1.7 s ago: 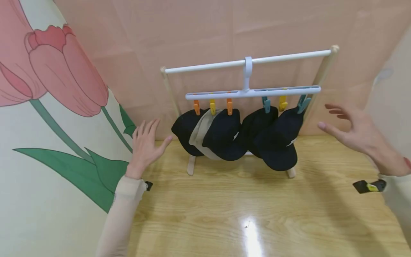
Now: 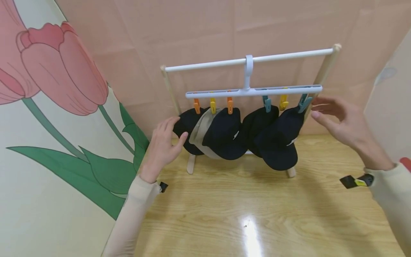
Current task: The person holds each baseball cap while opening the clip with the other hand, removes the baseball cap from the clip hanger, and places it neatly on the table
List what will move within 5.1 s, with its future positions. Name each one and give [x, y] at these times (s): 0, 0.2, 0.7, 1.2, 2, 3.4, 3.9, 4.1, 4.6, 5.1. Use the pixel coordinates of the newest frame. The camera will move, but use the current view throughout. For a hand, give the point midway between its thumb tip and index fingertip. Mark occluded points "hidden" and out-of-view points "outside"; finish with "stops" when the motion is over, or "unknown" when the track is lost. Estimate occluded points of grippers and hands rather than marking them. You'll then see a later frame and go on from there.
left hand: [191, 126] [193, 125] [200, 124] [205, 124] [218, 124] [262, 122] [278, 121] [282, 121] [282, 119] [286, 120]
right hand: [322, 107] [320, 106] [316, 103] stops

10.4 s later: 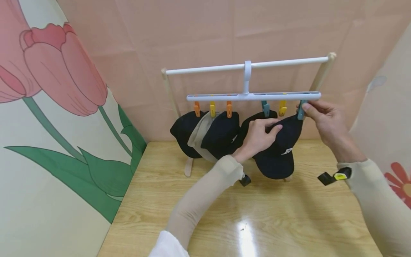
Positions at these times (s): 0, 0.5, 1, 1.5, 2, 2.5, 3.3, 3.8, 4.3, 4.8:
navy baseball cap with white R logo: [278, 147] [277, 148] [276, 149] [276, 151] [277, 155] [275, 156] [276, 158] [276, 160] [275, 161] [273, 164]
teal hanger clip: [302, 110] [302, 110] [301, 109] [301, 108] [302, 106] [303, 105] [308, 101] stops
left hand: [290, 123] [289, 124] [289, 126] [289, 127] [291, 131] [287, 132] [285, 134] [285, 136] [282, 138] [281, 142]
right hand: [309, 100] [310, 100] [310, 100] [309, 101] [310, 102] [309, 106] [309, 112] [309, 119] [310, 126] [309, 138]

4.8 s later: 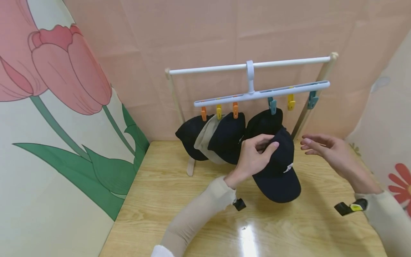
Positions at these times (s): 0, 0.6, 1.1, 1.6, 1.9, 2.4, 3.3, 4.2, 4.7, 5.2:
navy baseball cap with white R logo: [277, 165] [274, 168] [273, 169] [273, 172] [271, 174] [268, 177] [265, 181] [258, 178] [255, 177] [252, 180]
left hand: [285, 142] [281, 146] [280, 148] [277, 149] [275, 149] [271, 149] [263, 157] [251, 155] [245, 154] [244, 155]
right hand: [313, 139] [303, 159] [299, 169] [298, 171] [298, 171] [295, 170] [291, 171] [288, 172] [290, 176] [287, 181]

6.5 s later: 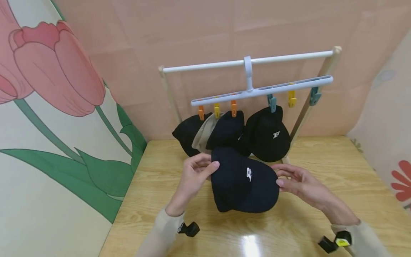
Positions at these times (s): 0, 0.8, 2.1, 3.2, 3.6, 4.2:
navy baseball cap with white R logo: [243, 181] [232, 182] [220, 184] [213, 184] [211, 185] [207, 186]
left hand: [226, 163] [213, 165] [202, 166] [195, 169] [194, 170] [191, 170]
right hand: [284, 174] [272, 175] [259, 177] [250, 178] [249, 179] [245, 180]

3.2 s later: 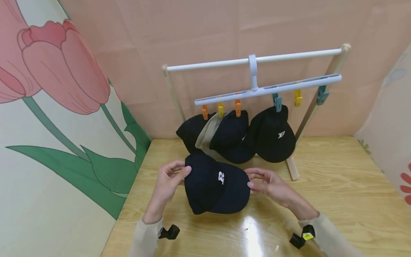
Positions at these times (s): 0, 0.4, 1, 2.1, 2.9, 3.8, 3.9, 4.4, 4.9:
navy baseball cap with white R logo: [216, 184] [215, 185] [211, 185] [206, 189] [206, 192] [204, 195] stops
left hand: [198, 169] [198, 169] [194, 169] [191, 177] [191, 180] [188, 182] [187, 183] stops
right hand: [254, 179] [253, 179] [248, 180] [243, 183] [242, 185] [239, 188] stops

